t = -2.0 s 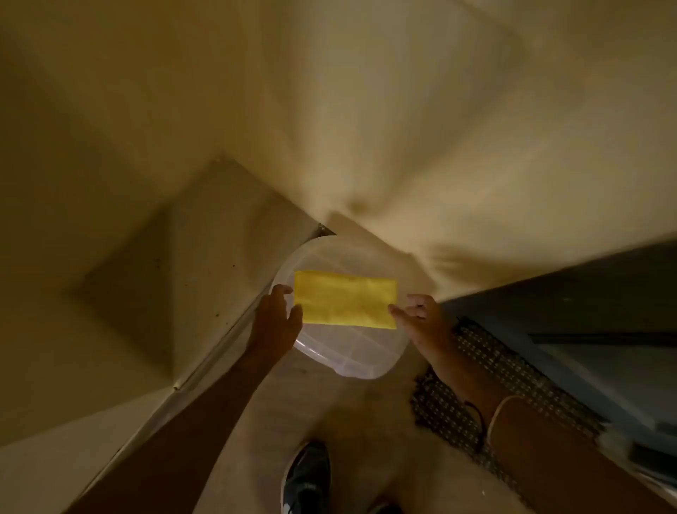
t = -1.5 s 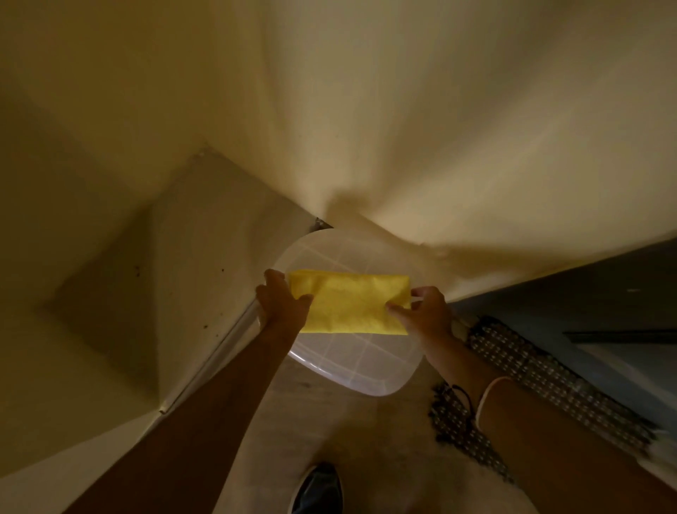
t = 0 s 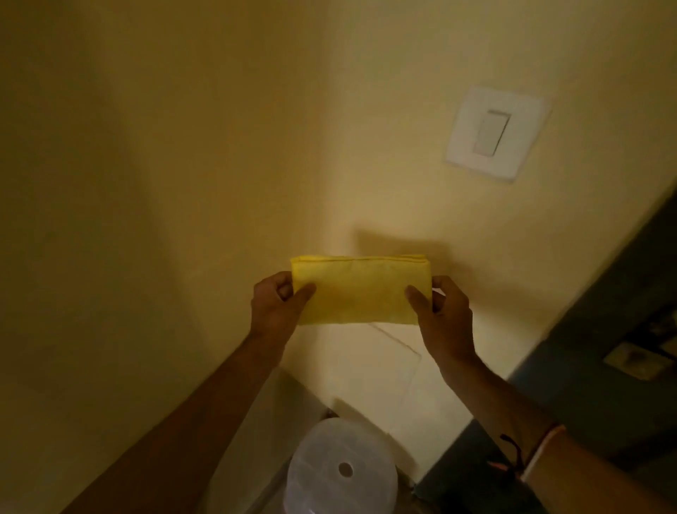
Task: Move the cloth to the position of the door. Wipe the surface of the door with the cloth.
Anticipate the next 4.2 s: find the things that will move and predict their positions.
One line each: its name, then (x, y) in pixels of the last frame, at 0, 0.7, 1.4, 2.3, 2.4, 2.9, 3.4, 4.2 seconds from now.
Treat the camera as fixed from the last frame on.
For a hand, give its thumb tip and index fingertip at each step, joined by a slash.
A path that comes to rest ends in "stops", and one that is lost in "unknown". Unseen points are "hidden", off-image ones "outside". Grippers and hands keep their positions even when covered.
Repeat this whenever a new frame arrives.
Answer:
folded yellow cloth: (362, 289) outside hidden hidden hidden hidden hidden hidden
left hand: (312, 286)/(307, 280) outside unknown
right hand: (410, 286)/(417, 287) outside unknown

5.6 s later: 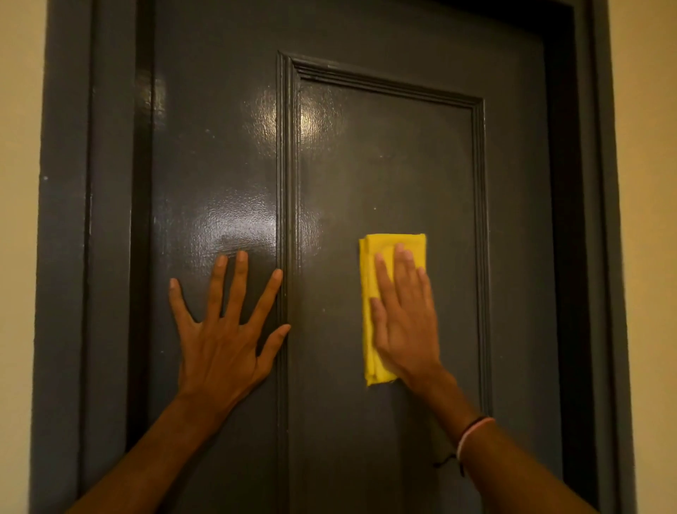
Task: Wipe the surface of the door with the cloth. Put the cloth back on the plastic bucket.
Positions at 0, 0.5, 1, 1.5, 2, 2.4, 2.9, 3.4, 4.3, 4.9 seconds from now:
folded yellow cloth: (394, 308) (397, 307) (433, 311) (370, 309) (447, 310) (372, 312) (374, 311) (365, 321) (95, 412) outside
left hand: (282, 323)/(270, 271) (285, 326)/(268, 272) (286, 326)/(269, 272) (285, 327)/(268, 272) (289, 325)/(270, 270) (288, 327)/(270, 271) (291, 327)/(272, 270) (331, 310)/(292, 250) outside outside
right hand: (376, 295)/(383, 256) (375, 292)/(389, 254) (413, 297)/(425, 261) (341, 298)/(355, 254) (430, 295)/(447, 263) (352, 295)/(361, 256) (361, 289)/(384, 234) (377, 288)/(394, 261) (194, 360)/(194, 359) outside

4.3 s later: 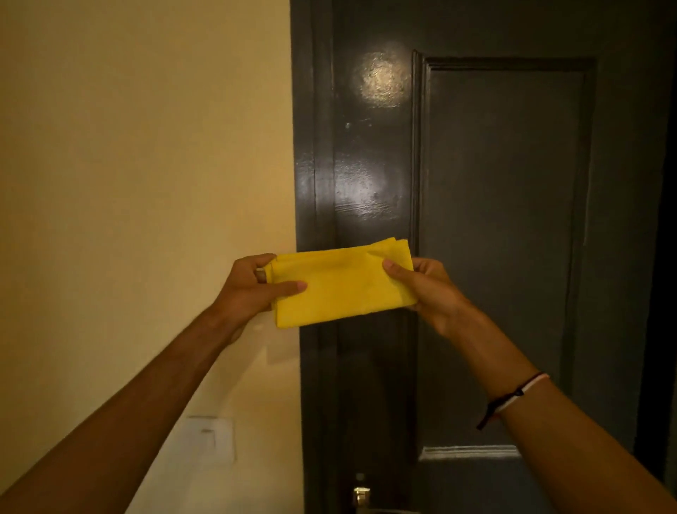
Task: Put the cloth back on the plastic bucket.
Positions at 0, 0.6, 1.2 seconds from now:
folded yellow cloth: (342, 283) (197, 435) outside
left hand: (304, 287)/(295, 261) (143, 450)/(133, 439) outside
right hand: (384, 263)/(380, 264) (242, 410)/(241, 405) outside

